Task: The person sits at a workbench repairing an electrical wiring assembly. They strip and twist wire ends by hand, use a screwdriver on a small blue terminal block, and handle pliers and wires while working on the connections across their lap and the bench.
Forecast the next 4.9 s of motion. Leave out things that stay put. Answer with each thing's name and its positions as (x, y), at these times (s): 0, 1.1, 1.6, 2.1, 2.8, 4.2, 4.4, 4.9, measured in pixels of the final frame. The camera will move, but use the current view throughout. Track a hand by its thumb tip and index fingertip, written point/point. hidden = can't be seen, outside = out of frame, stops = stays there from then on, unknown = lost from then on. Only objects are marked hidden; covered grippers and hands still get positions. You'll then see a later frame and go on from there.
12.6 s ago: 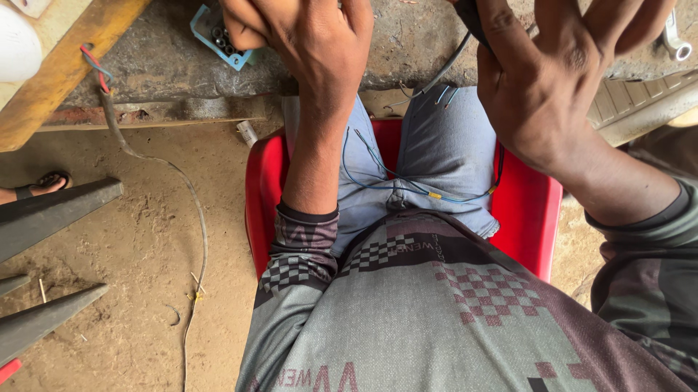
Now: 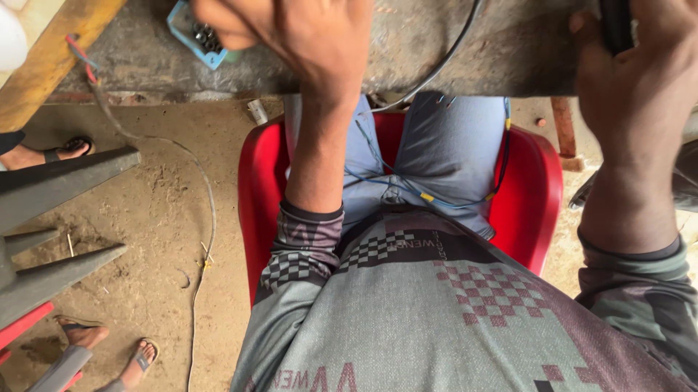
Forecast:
red-handled pliers with black tape: (616, 24) outside stops
black power cable with stripped ends: (449, 57) (449, 57) (492, 14) (482, 55) (430, 100) stops
right hand: (594, 47)/(604, 27) (519, 84)/(541, 42) (406, 108)/(402, 87) (432, 100)/(435, 83) (430, 19)/outside unknown

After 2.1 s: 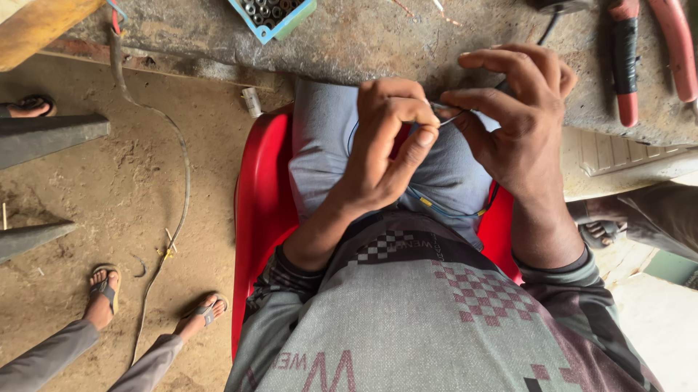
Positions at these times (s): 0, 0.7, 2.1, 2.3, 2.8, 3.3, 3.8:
black power cable with stripped ends: (504, 83) (473, 115) stops
left hand: (433, 129)/(427, 121) outside outside outside outside outside (401, 1)/outside
right hand: (442, 116)/(449, 102) (460, 43)/(470, 21) unknown

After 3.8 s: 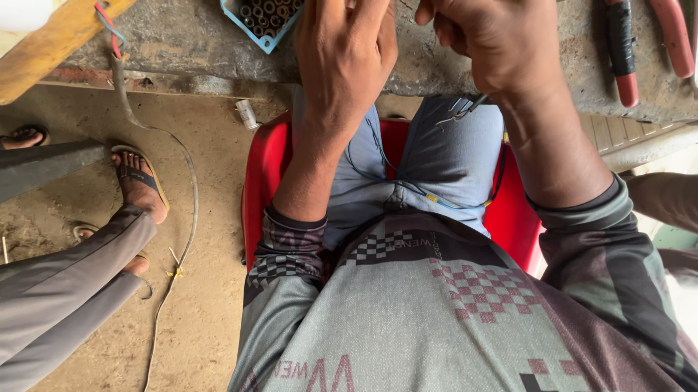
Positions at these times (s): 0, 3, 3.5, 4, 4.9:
right hand: outside/(433, 4) (435, 9)/(440, 9) (454, 15)/(446, 29) outside/(482, 5) outside/(440, 19)

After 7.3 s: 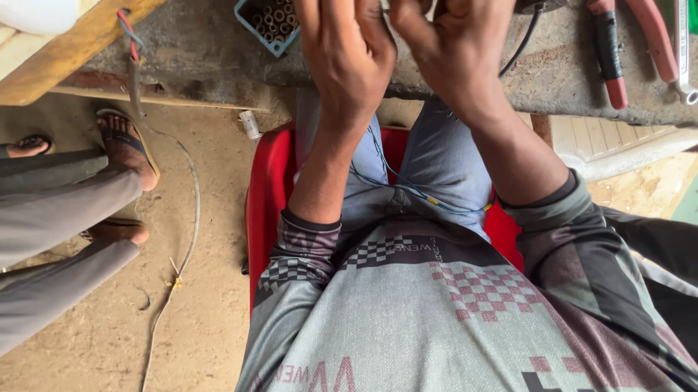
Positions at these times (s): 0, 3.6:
left hand: outside (283, 130)/(276, 132)
right hand: outside/(419, 10) (219, 63)/(221, 45)

